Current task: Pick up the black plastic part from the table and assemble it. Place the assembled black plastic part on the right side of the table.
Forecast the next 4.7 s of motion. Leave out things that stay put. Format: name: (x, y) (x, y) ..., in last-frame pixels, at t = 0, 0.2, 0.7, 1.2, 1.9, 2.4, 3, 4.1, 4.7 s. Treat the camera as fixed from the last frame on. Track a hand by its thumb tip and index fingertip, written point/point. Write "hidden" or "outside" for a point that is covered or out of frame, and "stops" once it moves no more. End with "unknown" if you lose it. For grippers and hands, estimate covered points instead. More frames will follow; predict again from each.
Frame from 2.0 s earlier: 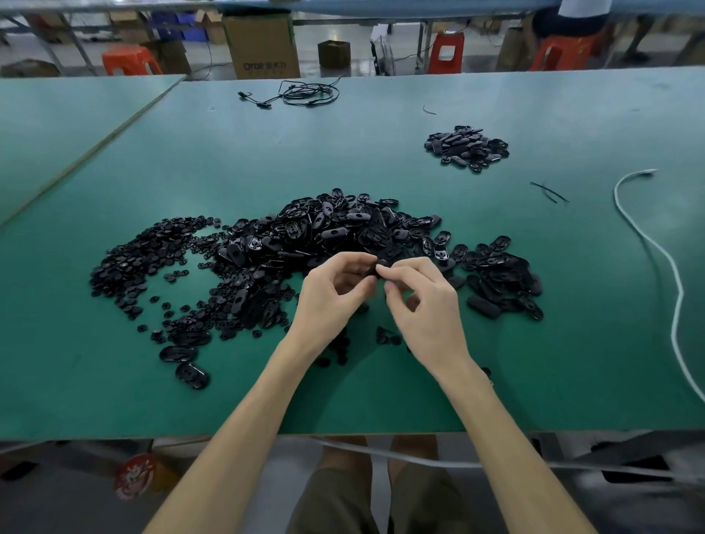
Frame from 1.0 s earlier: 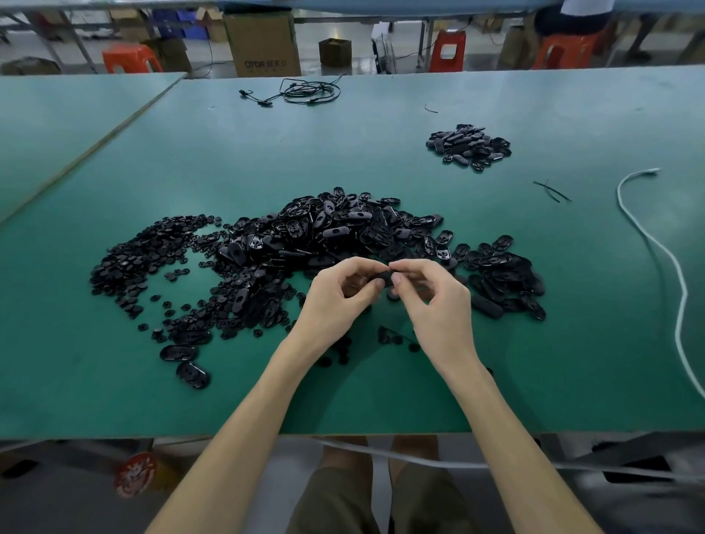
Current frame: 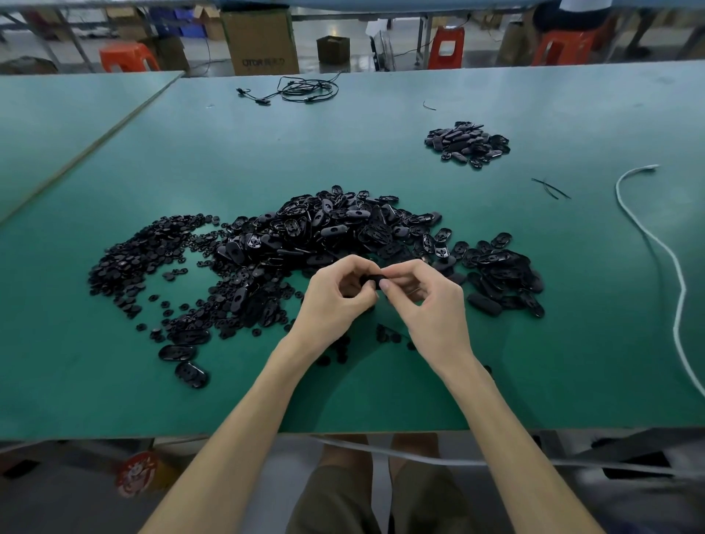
left hand: (370, 286)/(380, 279) (370, 287)/(378, 280) (373, 279)/(383, 270) (373, 281)/(380, 274) (389, 299)/(396, 280) (383, 291)/(389, 274) (390, 292)/(387, 263) (354, 261)/(358, 244) (360, 263)/(365, 247)
right hand: (384, 285)/(383, 276) (384, 285)/(381, 279) (397, 276)/(388, 270) (399, 280)/(385, 274) (460, 275)/(496, 247) (456, 275)/(495, 239) (443, 274)/(456, 235) (357, 318)/(361, 317) (381, 285)/(381, 276)

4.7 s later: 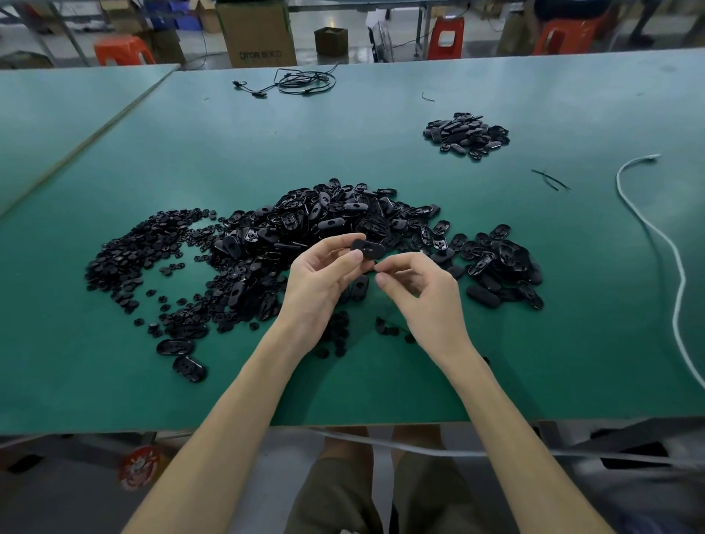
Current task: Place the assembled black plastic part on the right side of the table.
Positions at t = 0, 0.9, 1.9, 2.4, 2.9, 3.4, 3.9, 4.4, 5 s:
black oval plastic shell: (369, 249) (357, 243) (356, 239) (375, 255) (377, 257) (373, 255) (378, 262) (378, 263) (361, 257)
left hand: (357, 256)/(363, 240) (349, 255)/(349, 239) (349, 253)/(351, 233) (368, 265)/(369, 247) (370, 266)/(372, 248) (366, 265)/(367, 248) (376, 272)/(379, 254) (378, 274)/(379, 256) (363, 269)/(362, 253)
right hand: (379, 277)/(378, 269) (378, 281)/(379, 270) (386, 279)/(389, 284) (388, 271)/(388, 260) (392, 269)/(394, 255) (393, 267)/(392, 260) (390, 269)/(389, 263) (391, 269)/(389, 265) (390, 277)/(372, 243)

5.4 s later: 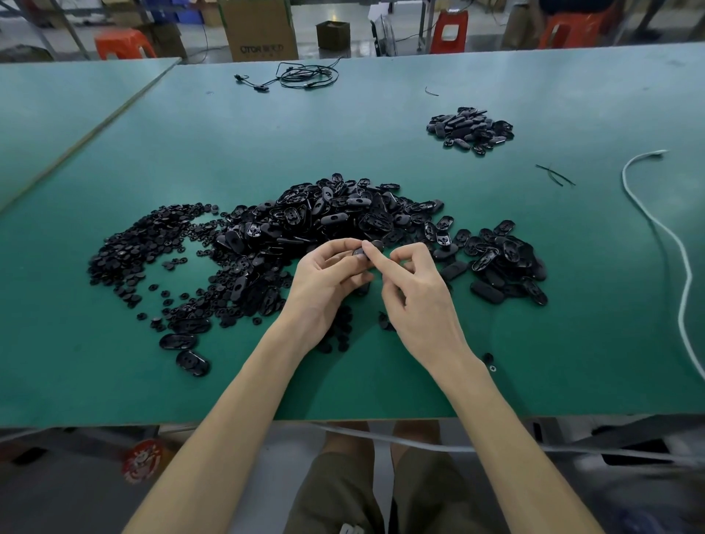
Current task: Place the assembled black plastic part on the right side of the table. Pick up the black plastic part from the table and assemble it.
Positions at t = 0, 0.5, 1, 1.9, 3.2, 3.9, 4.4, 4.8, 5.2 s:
black oval plastic shell: (361, 252) (382, 265) (390, 265) (371, 269) (488, 231) hidden hidden hidden hidden
black oval plastic shell: hidden hidden hidden hidden (417, 265) (417, 265) (415, 270) (386, 265) (352, 238)
left hand: (365, 261)/(365, 250) (378, 272)/(377, 260) (386, 274)/(383, 266) (374, 279)/(376, 269) (368, 261)/(377, 256) (368, 267)/(377, 258) (366, 268)/(378, 260) (385, 276)/(383, 258) (347, 244)/(349, 236)
right hand: (392, 277)/(371, 239) (394, 262)/(393, 253) (395, 266)/(387, 257) (386, 270)/(382, 265) (458, 258)/(485, 230) (438, 264)/(446, 234) (406, 272)/(406, 260) (394, 267)/(394, 256) (366, 290)/(370, 283)

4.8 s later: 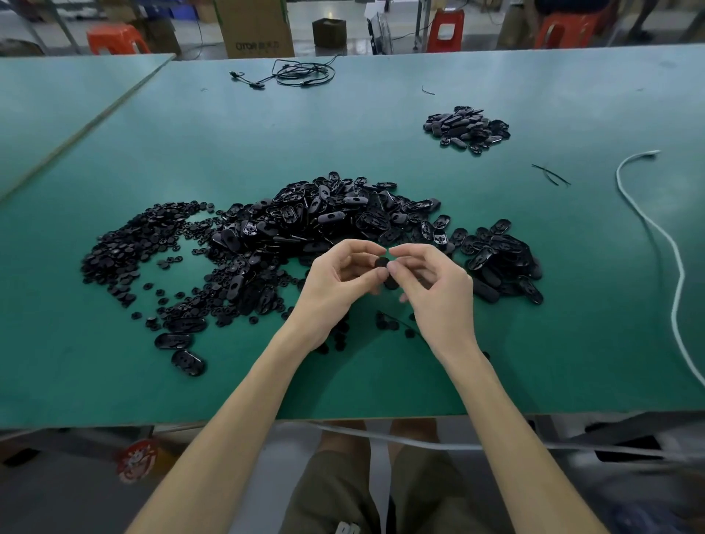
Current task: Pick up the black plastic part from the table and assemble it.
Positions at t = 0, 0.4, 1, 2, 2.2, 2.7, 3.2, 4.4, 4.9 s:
black oval plastic shell: (383, 263) (350, 236) (378, 259) hidden hidden hidden hidden hidden hidden
black oval plastic shell: hidden hidden hidden hidden hidden hidden hidden (321, 217) (334, 227)
left hand: (383, 274)/(381, 256) (345, 242)/(346, 234) (372, 261)/(366, 256) (365, 264)/(373, 254) (364, 265)/(372, 254) (363, 266)/(373, 256) (364, 267)/(374, 257) (316, 226)/(319, 227) (334, 237)/(329, 226)
right hand: (392, 265)/(392, 254) (363, 289)/(368, 282) (383, 268)/(383, 250) (464, 265)/(501, 226) (452, 274)/(471, 232) (448, 278)/(479, 239) (433, 274)/(447, 240) (347, 305)/(348, 288) (352, 311)/(356, 308)

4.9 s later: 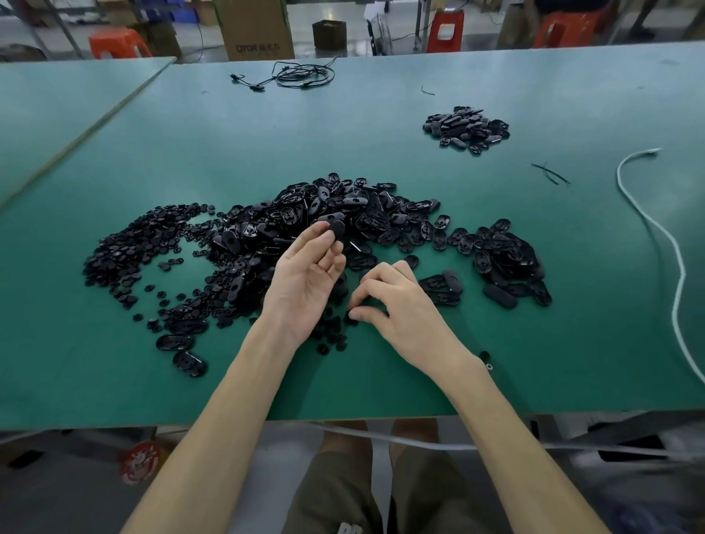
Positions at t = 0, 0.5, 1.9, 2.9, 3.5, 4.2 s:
black oval plastic shell: (334, 228) (350, 230) (366, 247) (383, 266) (383, 267) (390, 266)
left hand: (333, 238)/(328, 227) (345, 242)/(349, 224) (361, 260)/(367, 240) (378, 274)/(389, 255) (378, 276)/(389, 259) (377, 275)/(387, 261)
right hand: (352, 311)/(356, 308) (371, 281)/(371, 285) (387, 271)/(390, 258) (392, 271)/(396, 264) (393, 271)/(396, 267) (391, 268)/(398, 258)

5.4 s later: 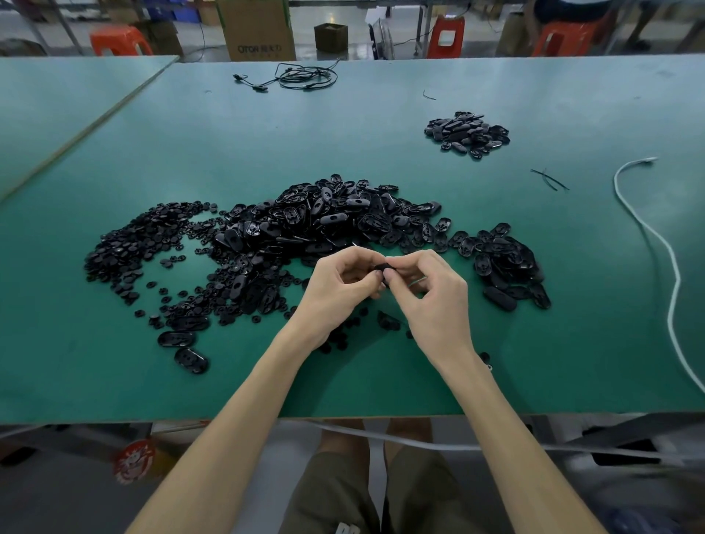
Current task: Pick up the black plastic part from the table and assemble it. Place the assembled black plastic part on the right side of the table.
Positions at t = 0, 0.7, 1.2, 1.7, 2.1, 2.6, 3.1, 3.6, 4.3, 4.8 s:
black oval plastic shell: (380, 268) (386, 268) (388, 271) (425, 266) (455, 263) (492, 258) stops
black oval plastic shell: (369, 286) (369, 286) (369, 286) (369, 286) (369, 286) (365, 284) (362, 282) (358, 280) (315, 226) (319, 225)
left hand: (377, 275)/(385, 267) (383, 275)/(387, 266) (381, 270)/(386, 261) (350, 268)/(364, 245) (319, 246)/(315, 219) (311, 242)/(318, 222) (315, 241)/(322, 224) (318, 241)/(327, 224) (320, 229)/(326, 213) (319, 231)/(326, 215)
right hand: (389, 273)/(387, 266) (393, 271)/(387, 262) (399, 268)/(385, 265) (457, 272)/(492, 242) (427, 258)/(433, 239) (351, 300)/(349, 267) (352, 304)/(356, 296) (354, 296)/(364, 270) (351, 300)/(361, 283) (349, 308)/(354, 306)

